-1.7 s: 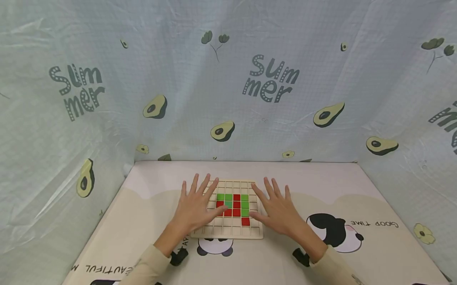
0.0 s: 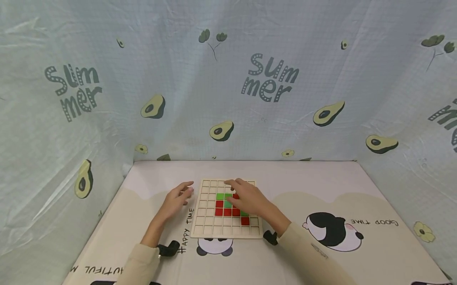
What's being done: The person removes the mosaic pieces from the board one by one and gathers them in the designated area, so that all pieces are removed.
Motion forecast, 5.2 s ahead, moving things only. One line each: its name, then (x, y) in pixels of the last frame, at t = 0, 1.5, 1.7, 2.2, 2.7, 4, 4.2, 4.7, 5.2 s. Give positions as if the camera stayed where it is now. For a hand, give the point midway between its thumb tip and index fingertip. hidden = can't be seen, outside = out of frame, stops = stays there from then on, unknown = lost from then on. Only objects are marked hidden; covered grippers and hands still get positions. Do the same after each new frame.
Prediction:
left hand: (190, 185) (195, 205) stops

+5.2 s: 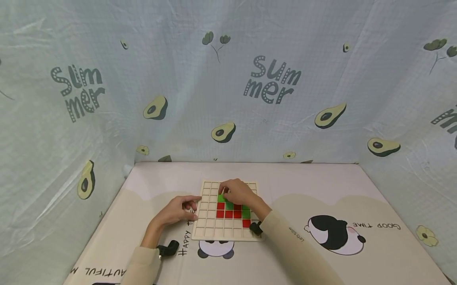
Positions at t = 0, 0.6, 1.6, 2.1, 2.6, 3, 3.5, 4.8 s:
green square mosaic tile: (221, 199) (223, 196) (248, 187) (267, 181) (275, 184) stops
right hand: (218, 195) (219, 192) (245, 184) (264, 179) (272, 181) (272, 181) stops

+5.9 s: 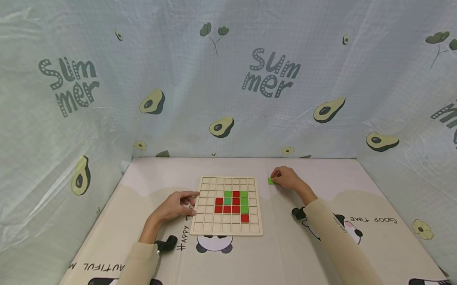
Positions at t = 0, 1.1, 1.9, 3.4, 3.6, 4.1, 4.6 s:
right hand: (269, 179) (247, 176) (219, 191) (214, 202) (214, 201) (214, 200) (216, 198)

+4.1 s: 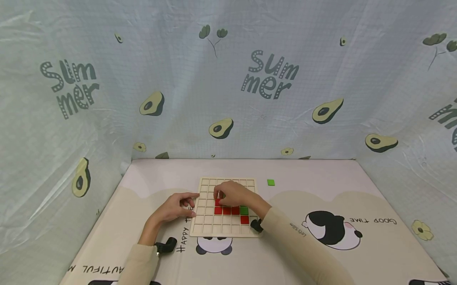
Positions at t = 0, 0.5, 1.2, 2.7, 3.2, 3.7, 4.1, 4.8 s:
red square mosaic tile: (218, 203) (219, 203) (219, 200) (276, 178) (283, 180) stops
right hand: (214, 201) (215, 199) (215, 197) (273, 175) (280, 177) stops

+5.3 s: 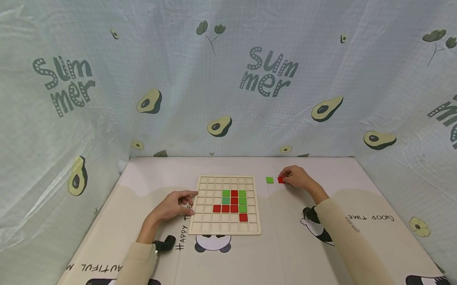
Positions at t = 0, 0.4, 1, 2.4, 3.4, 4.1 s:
right hand: (279, 179) (278, 180) (279, 179) (263, 172) (216, 194) (212, 208)

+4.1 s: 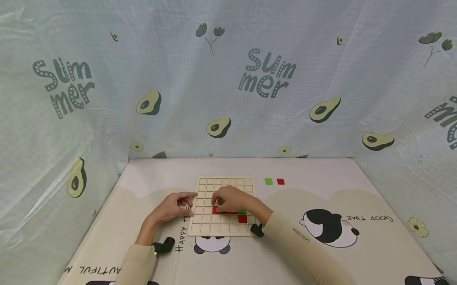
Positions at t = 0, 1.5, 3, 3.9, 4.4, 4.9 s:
red square mosaic tile: (216, 210) (216, 209) (222, 202) (238, 192) (250, 188) (262, 185)
right hand: (211, 209) (212, 206) (218, 199) (234, 189) (248, 185) (259, 182)

